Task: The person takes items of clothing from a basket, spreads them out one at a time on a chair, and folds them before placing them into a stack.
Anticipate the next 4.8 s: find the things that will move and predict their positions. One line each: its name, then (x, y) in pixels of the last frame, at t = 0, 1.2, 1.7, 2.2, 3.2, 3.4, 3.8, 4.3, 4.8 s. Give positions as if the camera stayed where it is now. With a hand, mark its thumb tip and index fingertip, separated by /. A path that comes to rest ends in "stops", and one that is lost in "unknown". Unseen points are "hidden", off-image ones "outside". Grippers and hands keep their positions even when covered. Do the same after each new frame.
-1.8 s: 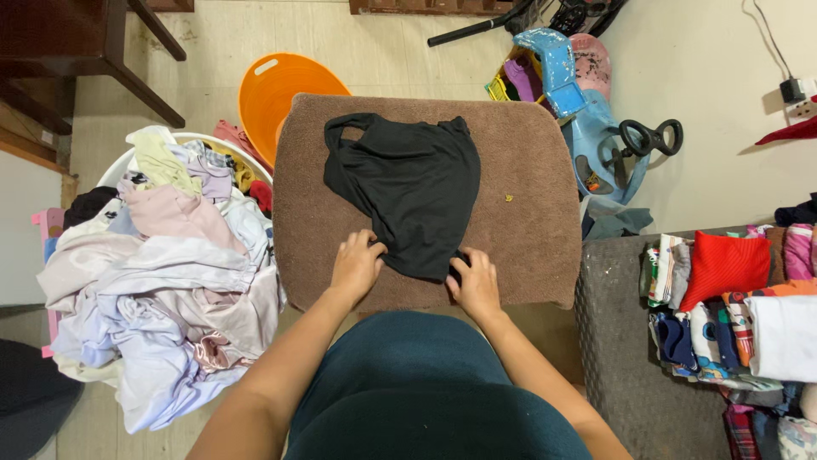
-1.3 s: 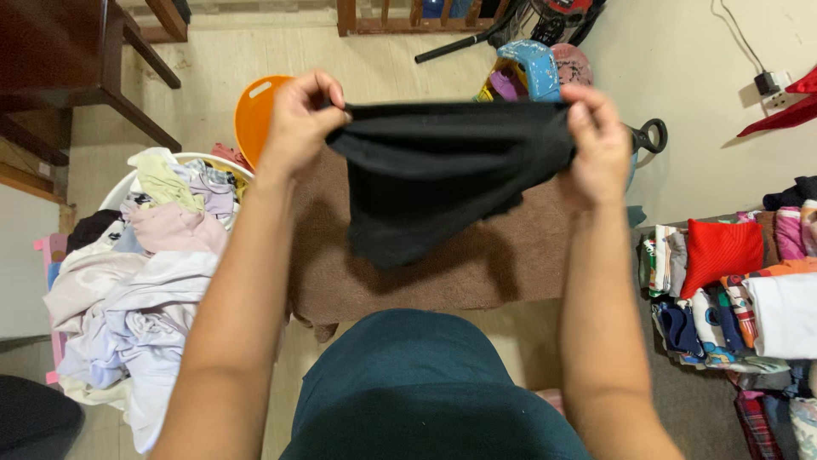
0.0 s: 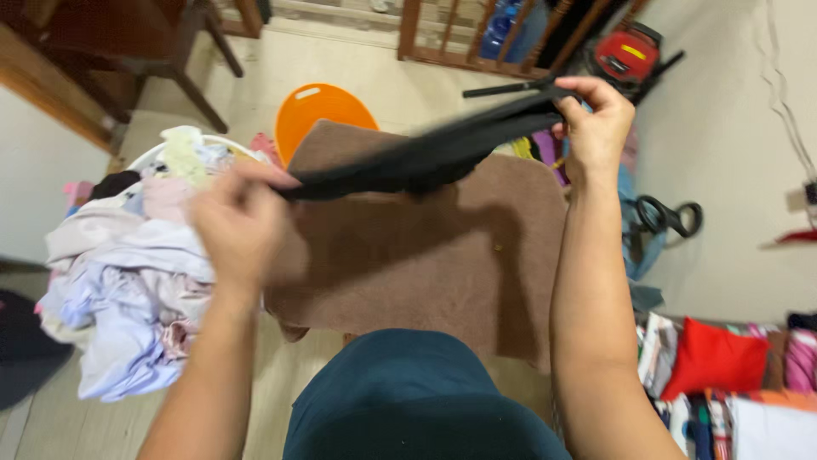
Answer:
black sleeveless top: (434, 156) (418, 209) (420, 214) (411, 256) (413, 250) (412, 248) (419, 256) (417, 270) (414, 268)
left hand: (265, 191)/(285, 186) (317, 189)/(322, 185) (364, 268)/(366, 260) (350, 200)/(356, 174) (358, 179)/(357, 176) (360, 175)/(357, 160) (403, 197)/(420, 171) (368, 227)/(391, 215) (353, 249)/(360, 227)
right hand: (558, 98)/(561, 85) (482, 307)/(479, 298) (474, 316)/(470, 304) (494, 272)/(514, 266) (495, 229)/(505, 218) (491, 218)/(513, 207) (497, 224)/(495, 212) (497, 282)/(498, 270) (483, 303)/(489, 282)

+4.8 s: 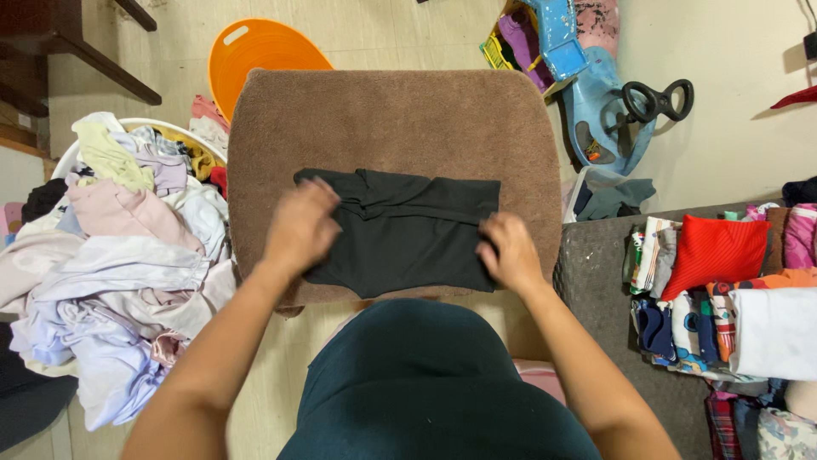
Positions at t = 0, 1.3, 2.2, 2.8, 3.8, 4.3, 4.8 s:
black sleeveless top: (402, 230) (376, 207) (475, 211) (488, 211) outside outside outside
left hand: (331, 226)/(333, 200) (312, 212)/(318, 174) (451, 243)/(444, 187) (428, 220)/(399, 198) (504, 400)/(510, 396) outside outside
right hand: (481, 248)/(484, 226) (340, 266)/(352, 197) (492, 220)/(474, 211) (497, 266)/(489, 267) outside/(535, 432) outside outside

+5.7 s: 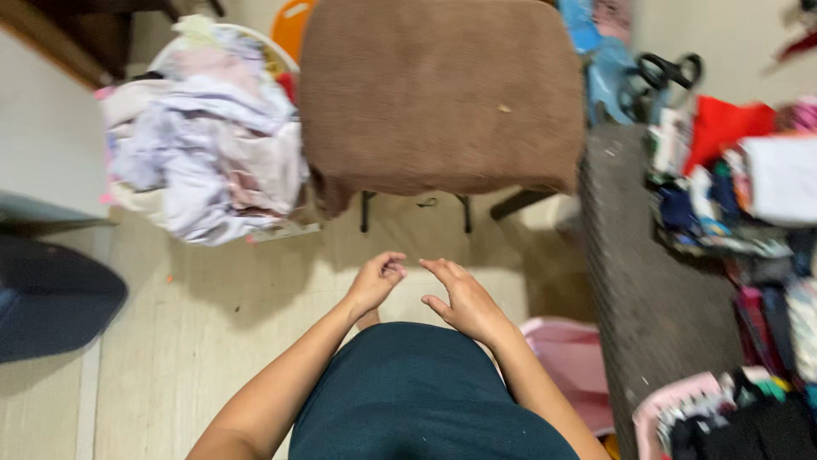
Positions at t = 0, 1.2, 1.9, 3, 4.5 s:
black and white checkered top: hidden hidden outside (458, 108) (421, 101)
left hand: (404, 272)/(404, 258) (245, 169)/(213, 146) (245, 160)/(210, 147) (235, 148)/(181, 117) (382, 140)/(356, 115)
right hand: (424, 301)/(423, 260) (267, 40)/(263, 35) (201, 62)/(206, 65) (552, 95)/(559, 91) (471, 155)/(472, 115)

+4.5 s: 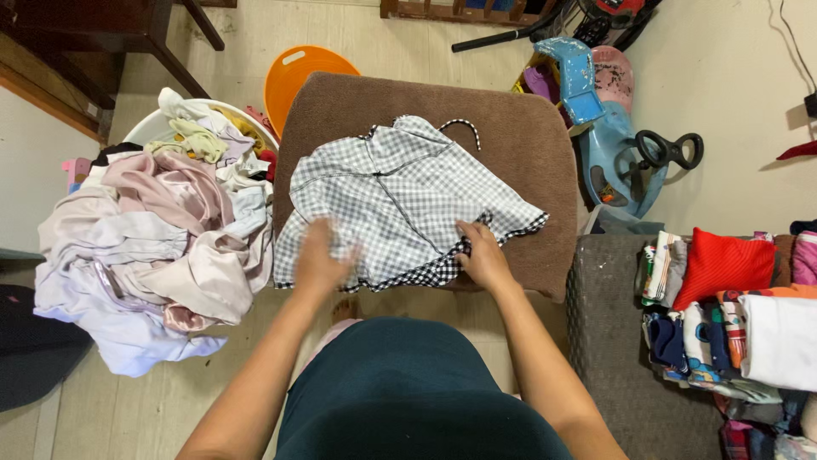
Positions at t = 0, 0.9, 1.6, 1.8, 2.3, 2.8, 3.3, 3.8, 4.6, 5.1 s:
black and white checkered top: (402, 207) (359, 168) (357, 171) (364, 174) (362, 170) (354, 182) (333, 231) (367, 351) outside outside
left hand: (357, 251)/(331, 221) (242, 84)/(231, 78) (314, 111)/(327, 60) (355, 162)/(365, 162) (342, 219)/(354, 189) (257, 149)/(259, 139) (380, 280)/(386, 244) outside outside/(222, 423) outside
right hand: (453, 260)/(456, 222) (443, 69)/(471, 36) (383, 156)/(396, 116) (392, 142)/(399, 112) (382, 173)/(392, 133) (403, 206)/(394, 185) (400, 214)/(395, 170) (362, 382)/(354, 366) (402, 450)/(408, 413) (424, 437)/(429, 417)

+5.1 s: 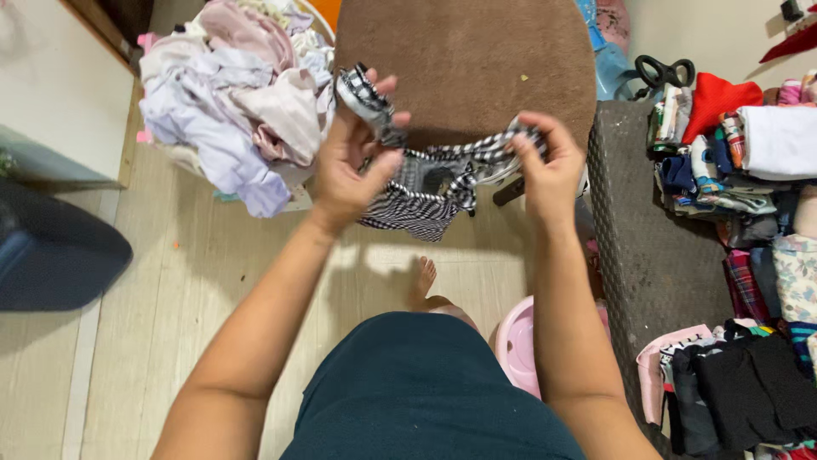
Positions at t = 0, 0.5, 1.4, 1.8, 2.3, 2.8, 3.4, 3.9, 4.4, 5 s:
black and white checkered top: (424, 185) (538, 169) (525, 32) (475, 90) (497, 88) (476, 84) outside outside (478, 27) (463, 21)
left hand: (398, 162)/(380, 92) (464, 226)/(486, 200) outside (388, 54)/(384, 45) (509, 45)/(505, 44) (441, 31)/(442, 21) outside outside (414, 76)/(422, 56) (418, 3)/outside
right hand: (515, 140)/(520, 121) (639, 67)/(644, 47) outside (530, 72)/(541, 58) (559, 81)/(584, 64) (544, 110)/(537, 109) outside (576, 70)/(573, 49) (550, 117)/(539, 112) outside

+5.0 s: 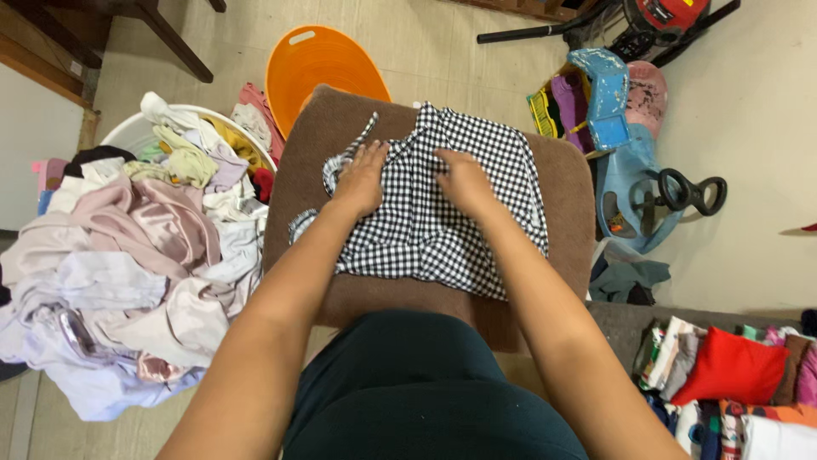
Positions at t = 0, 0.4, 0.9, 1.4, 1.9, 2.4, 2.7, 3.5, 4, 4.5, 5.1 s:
black and white checkered top: (428, 211) (412, 208) (425, 235) (424, 235) (434, 239) (479, 247) (485, 254) (518, 245) (488, 251) (483, 251) (474, 361)
left hand: (372, 182)/(384, 143) (346, 190)/(351, 170) (315, 220)/(309, 201) (246, 220)/(244, 210) (344, 246)/(353, 247) (414, 277)/(426, 246) (420, 284)/(427, 237) (521, 310)/(524, 271) (463, 272)/(443, 271) (469, 275)/(448, 268) (442, 388)/(441, 371)
right hand: (440, 179)/(438, 153) (429, 141)/(417, 136) (526, 221)/(523, 210) (404, 258)/(424, 209) (381, 271)/(386, 226) (393, 319)/(412, 301) (410, 308)/(417, 263) (512, 275)/(500, 264) (463, 298)/(450, 300) (487, 287)/(482, 283) (502, 383)/(471, 364)

